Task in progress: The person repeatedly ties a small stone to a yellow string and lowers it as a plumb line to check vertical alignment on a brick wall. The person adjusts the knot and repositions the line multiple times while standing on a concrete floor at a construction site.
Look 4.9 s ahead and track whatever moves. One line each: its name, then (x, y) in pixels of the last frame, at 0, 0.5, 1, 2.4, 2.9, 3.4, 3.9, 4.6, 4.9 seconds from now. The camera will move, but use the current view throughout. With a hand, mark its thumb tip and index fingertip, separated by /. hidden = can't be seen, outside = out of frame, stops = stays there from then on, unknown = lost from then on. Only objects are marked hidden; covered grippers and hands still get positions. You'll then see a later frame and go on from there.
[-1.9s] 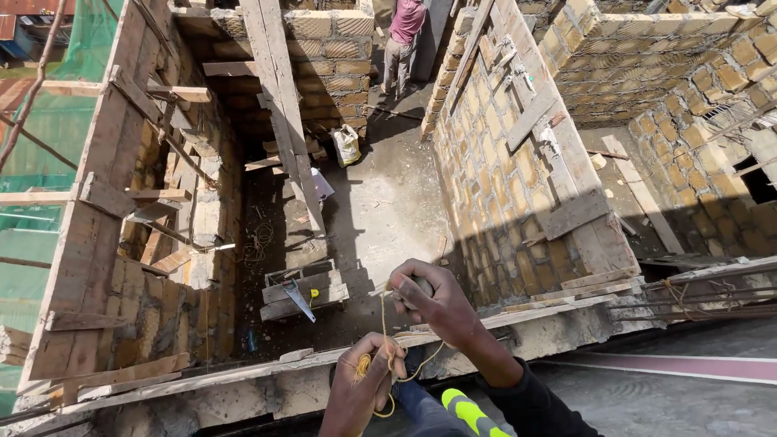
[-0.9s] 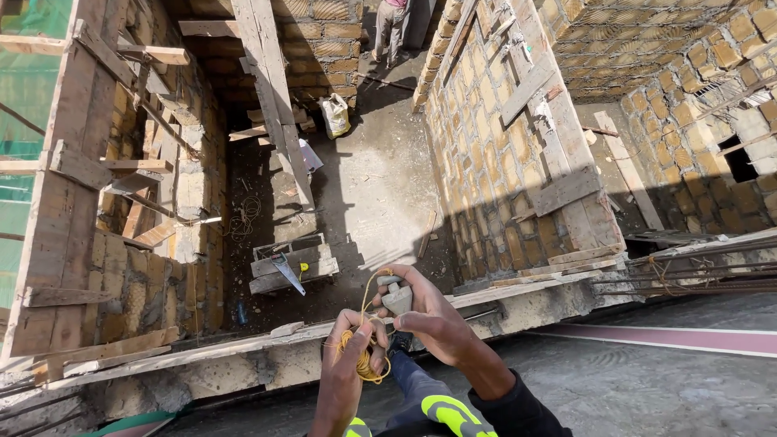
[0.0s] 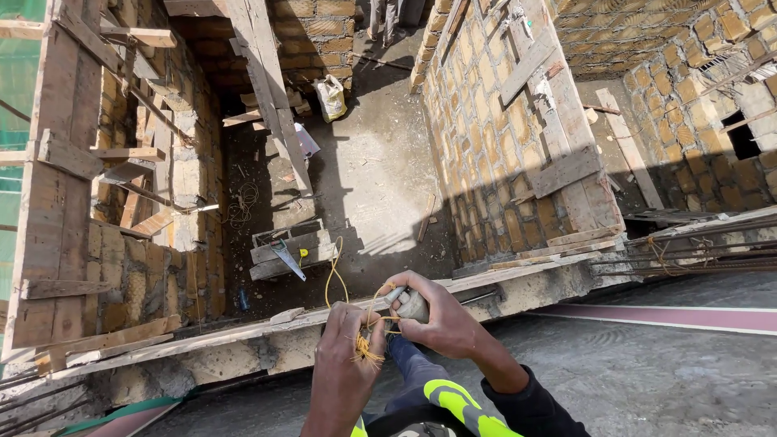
grey conical plumb bob: (410, 305) (416, 297) (387, 302) (379, 315) (369, 323) (387, 323) (392, 294) (380, 261) (374, 264)
yellow string: (363, 341) (362, 345) (356, 332) (349, 346) (329, 341) (346, 334) (354, 299) (339, 268) (328, 263)
left hand: (382, 325)/(377, 324) (387, 333)/(384, 336) (376, 317)/(376, 320) (359, 321)/(354, 321) (352, 320)/(350, 327) (367, 313)/(364, 322) (371, 280)/(366, 291) (357, 250)/(353, 264) (348, 243)/(348, 259)
right hand: (405, 324)/(383, 296) (407, 309)/(389, 283) (383, 304)/(375, 273) (379, 326)/(363, 287) (378, 326)/(356, 297) (398, 297)/(371, 299) (394, 265)/(390, 284) (360, 263)/(361, 260) (362, 272)/(358, 242)

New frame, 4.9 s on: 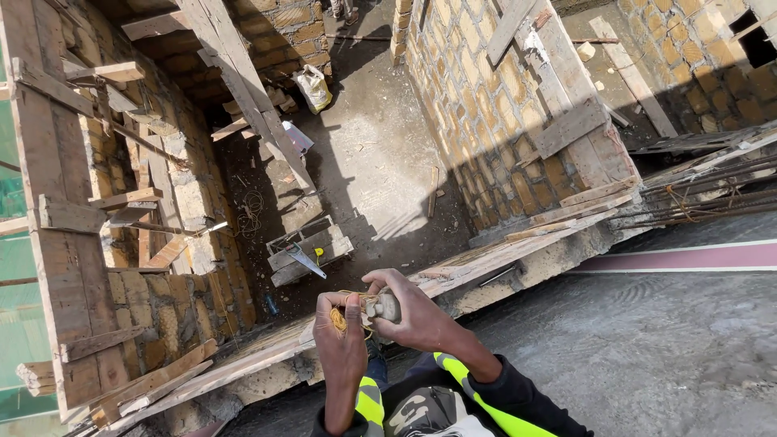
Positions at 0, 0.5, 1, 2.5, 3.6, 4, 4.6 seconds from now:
grey conical plumb bob: (385, 307) (399, 303) (420, 322) (501, 296) (525, 237) (534, 226) (451, 268)
yellow string: (339, 317) (343, 319) (358, 321) (349, 323) (395, 338) (424, 348) (379, 352)
left hand: (355, 294)/(358, 306) (355, 299)/(356, 309) (376, 301)/(375, 310) (341, 300)/(345, 308) (417, 324)/(418, 321) (443, 328)/(450, 338) (412, 334)/(428, 348)
right hand: (375, 320)/(365, 287) (398, 308)/(384, 283) (399, 318)/(398, 321) (485, 291)/(484, 299) (517, 219)/(512, 232) (527, 206)/(525, 209) (450, 248)/(434, 255)

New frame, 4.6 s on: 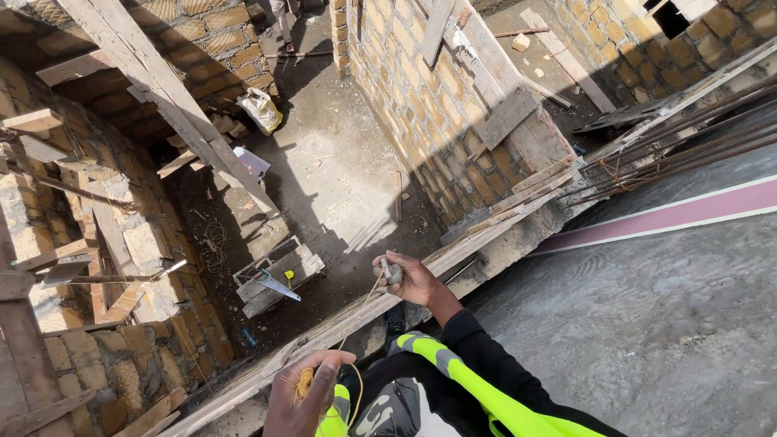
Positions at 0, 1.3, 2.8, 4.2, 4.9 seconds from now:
grey conical plumb bob: (392, 273) (371, 299) (348, 299) (347, 299) (360, 313)
yellow string: (318, 375) (416, 359) (402, 323) (403, 321) (392, 344)
left hand: (337, 353)/(361, 363) (400, 345)/(401, 339) (399, 329)/(395, 320) (400, 325)/(393, 315) (414, 376)/(417, 374)
right hand: (388, 253)/(373, 262) (363, 302)/(371, 297) (377, 303)/(377, 299) (377, 301)/(373, 304) (366, 314)/(368, 314)

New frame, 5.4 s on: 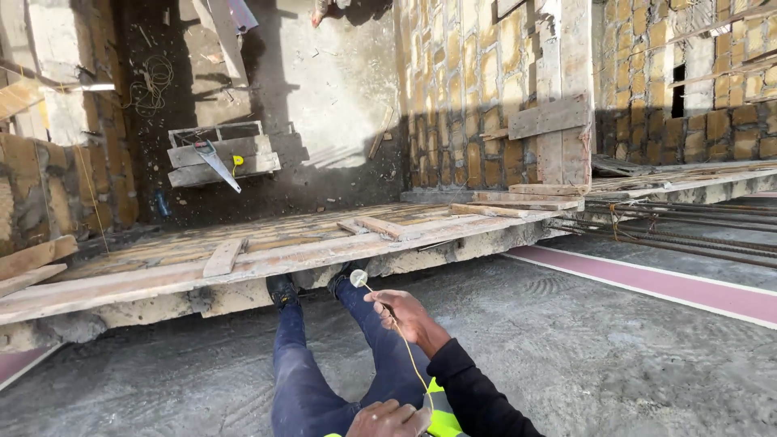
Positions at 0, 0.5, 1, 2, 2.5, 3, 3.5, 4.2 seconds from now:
grey conical plumb bob: (358, 278) (398, 342) (439, 333) (454, 390) hidden hidden hidden hidden
yellow string: (415, 368) (317, 364) (342, 391) outside outside outside (416, 423) outside
left hand: (437, 430)/(425, 410) (332, 339)/(312, 363) (206, 402)/(222, 383) (465, 436)/(468, 424) outside outside outside outside
right hand: (373, 294)/(366, 300) (434, 354)/(423, 362) (476, 379)/(445, 368) outside/(493, 420) outside outside (435, 389)/(426, 374) outside

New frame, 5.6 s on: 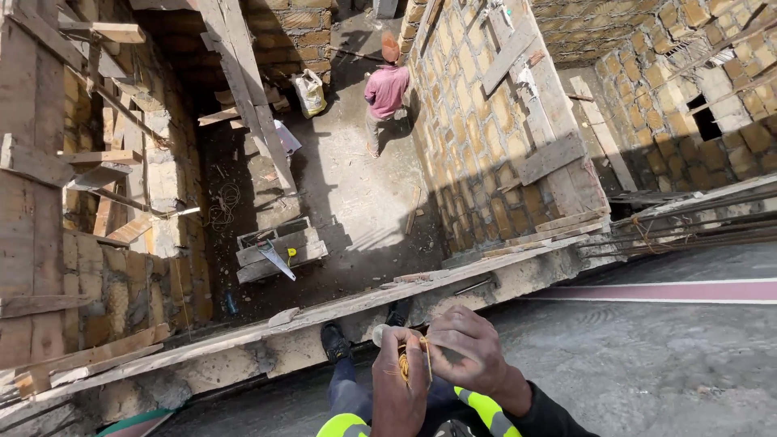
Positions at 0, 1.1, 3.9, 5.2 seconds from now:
yellow string: (409, 359) (442, 320) (427, 249) (396, 262)
left hand: (415, 340)/(418, 349) (414, 304)/(422, 305) (448, 231)/(446, 243) (407, 246)/(411, 254)
right hand: (425, 338)/(428, 341) (489, 304)/(490, 305) (458, 239)/(455, 241) (446, 247)/(448, 253)

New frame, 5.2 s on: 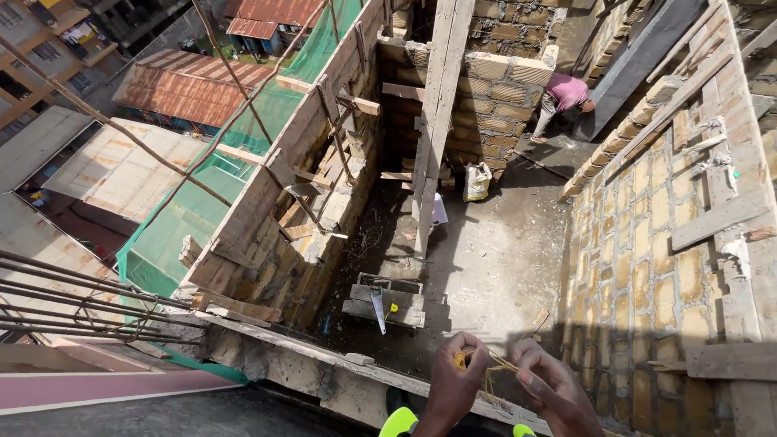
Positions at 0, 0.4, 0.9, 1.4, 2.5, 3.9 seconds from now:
grey conical plumb bob: hidden (483, 371) (494, 358) (503, 346) (513, 354) (477, 355)
yellow string: (467, 359) (458, 373) (459, 364) (480, 371) (481, 388) (449, 397)
left hand: (484, 350)/(485, 360) (465, 361)/(469, 372) (466, 353)/(464, 345) (492, 368)/(491, 377) (498, 376)/(512, 367) (442, 369)/(448, 364)
right hand: (522, 374)/(523, 381) (493, 376)/(502, 392) (495, 364)/(503, 382) (518, 355)/(521, 370) (567, 360)/(557, 377) (515, 397)/(492, 394)

